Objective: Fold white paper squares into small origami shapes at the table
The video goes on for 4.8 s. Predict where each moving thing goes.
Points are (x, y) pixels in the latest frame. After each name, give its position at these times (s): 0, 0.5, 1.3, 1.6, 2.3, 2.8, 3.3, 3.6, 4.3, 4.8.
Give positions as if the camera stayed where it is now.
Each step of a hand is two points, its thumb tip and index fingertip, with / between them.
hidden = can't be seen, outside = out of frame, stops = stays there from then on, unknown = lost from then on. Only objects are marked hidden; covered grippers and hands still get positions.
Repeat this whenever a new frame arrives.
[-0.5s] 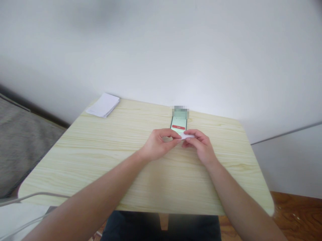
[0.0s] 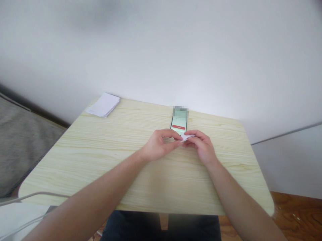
small folded white paper: (186, 138) (185, 142) (184, 145) (182, 141) (179, 144) (181, 141) stops
left hand: (183, 143)/(183, 141) (182, 138)/(184, 137) (182, 139)/(181, 140) (180, 137)/(178, 139) (181, 137)/(179, 140) (179, 138)/(181, 135) (177, 138)/(178, 137) (178, 138)/(178, 136) (177, 141)/(179, 142) (180, 138)/(178, 139)
right hand: (188, 138)/(186, 135) (187, 140)/(187, 136) (183, 142)/(182, 141) (185, 140)/(183, 137) (183, 142)/(182, 142) (184, 140)/(183, 141) (185, 140)/(183, 140) (185, 139)/(184, 140) (183, 141)/(182, 141) (184, 140)/(184, 139)

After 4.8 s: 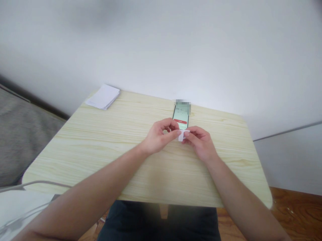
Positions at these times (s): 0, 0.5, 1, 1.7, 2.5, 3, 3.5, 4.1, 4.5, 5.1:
left hand: (182, 132)/(180, 132) (182, 134)/(181, 137) (181, 136)/(182, 137) (184, 132)/(182, 133) (182, 133)/(180, 137) (181, 133)/(180, 135) (181, 134)/(185, 133) stops

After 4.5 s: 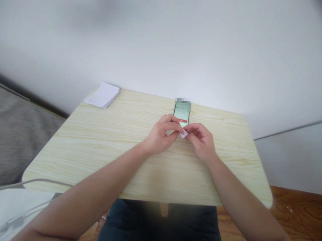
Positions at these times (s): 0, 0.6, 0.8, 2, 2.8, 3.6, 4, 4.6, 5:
left hand: (179, 132)/(186, 135) (178, 131)/(185, 134) (178, 131)/(184, 134) (179, 137)/(184, 138) (183, 137)/(184, 135) (184, 133)/(183, 133) (186, 135)/(184, 138) (184, 141)/(182, 143) (185, 137)/(180, 141)
right hand: (187, 135)/(186, 130) (185, 137)/(185, 133) (185, 137)/(185, 136) (184, 137)/(184, 136) (183, 136)/(185, 134) (184, 137)/(186, 128) (185, 134)/(185, 134) (187, 133)/(187, 135) (184, 135)/(185, 137)

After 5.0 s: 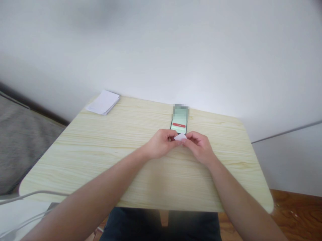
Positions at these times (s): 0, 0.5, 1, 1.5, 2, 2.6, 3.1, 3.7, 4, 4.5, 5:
small folded white paper: (180, 137) (181, 137) (182, 138) (183, 139) (183, 138) (182, 140) (181, 139) (181, 139) (183, 145) (182, 140) (180, 145)
left hand: (184, 142)/(178, 146) (181, 137)/(177, 144) (182, 136)/(182, 140) (181, 140)/(180, 137) (181, 137)/(179, 137) (182, 137)/(176, 137) (182, 135)/(176, 133) (181, 136)/(176, 135) (183, 141)/(179, 138) (181, 137)/(179, 139) (180, 140)/(178, 144)
right hand: (183, 140)/(183, 142) (185, 137)/(183, 141) (186, 137)/(185, 143) (188, 138)/(188, 132) (187, 138)/(187, 138) (185, 138)/(188, 138) (185, 139)/(185, 134) (185, 137)/(184, 142) (184, 138)/(183, 141) (186, 138)/(186, 140) (183, 143)/(183, 146)

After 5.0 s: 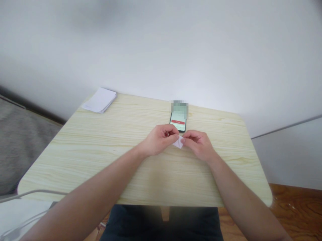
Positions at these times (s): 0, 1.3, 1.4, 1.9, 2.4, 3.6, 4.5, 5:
small folded white paper: (179, 142) (182, 131) (181, 131) (182, 133) (182, 132) (180, 137) (182, 136) (182, 134)
left hand: (179, 137)/(177, 141) (183, 137)/(177, 137) (181, 137)/(176, 138) (181, 135)/(179, 132) (181, 133)/(177, 133) (181, 134)/(179, 138) (181, 138)/(178, 142) (179, 135)/(177, 138)
right hand: (181, 140)/(182, 143) (182, 135)/(181, 135) (183, 135)/(183, 134) (186, 133)/(186, 132) (185, 134)/(185, 134) (182, 139)/(187, 136) (184, 135)/(184, 135) (183, 135)/(184, 136)

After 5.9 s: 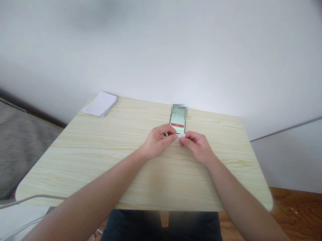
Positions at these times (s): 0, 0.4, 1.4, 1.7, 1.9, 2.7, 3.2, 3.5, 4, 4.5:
left hand: (178, 135)/(177, 139) (177, 133)/(176, 138) (179, 138)/(178, 141) (179, 136)/(179, 140) (180, 137)/(181, 141) (181, 141)/(181, 139) (181, 141)/(182, 137) (181, 140)/(183, 138) (180, 138)/(180, 140) (179, 137)/(176, 139)
right hand: (181, 139)/(182, 143) (182, 137)/(184, 140) (183, 138)/(185, 140) (183, 138)/(182, 138) (184, 139)/(181, 139) (183, 139)/(184, 136) (183, 139)/(184, 137) (180, 141)/(181, 142) (180, 141)/(176, 142) (179, 143)/(180, 139)

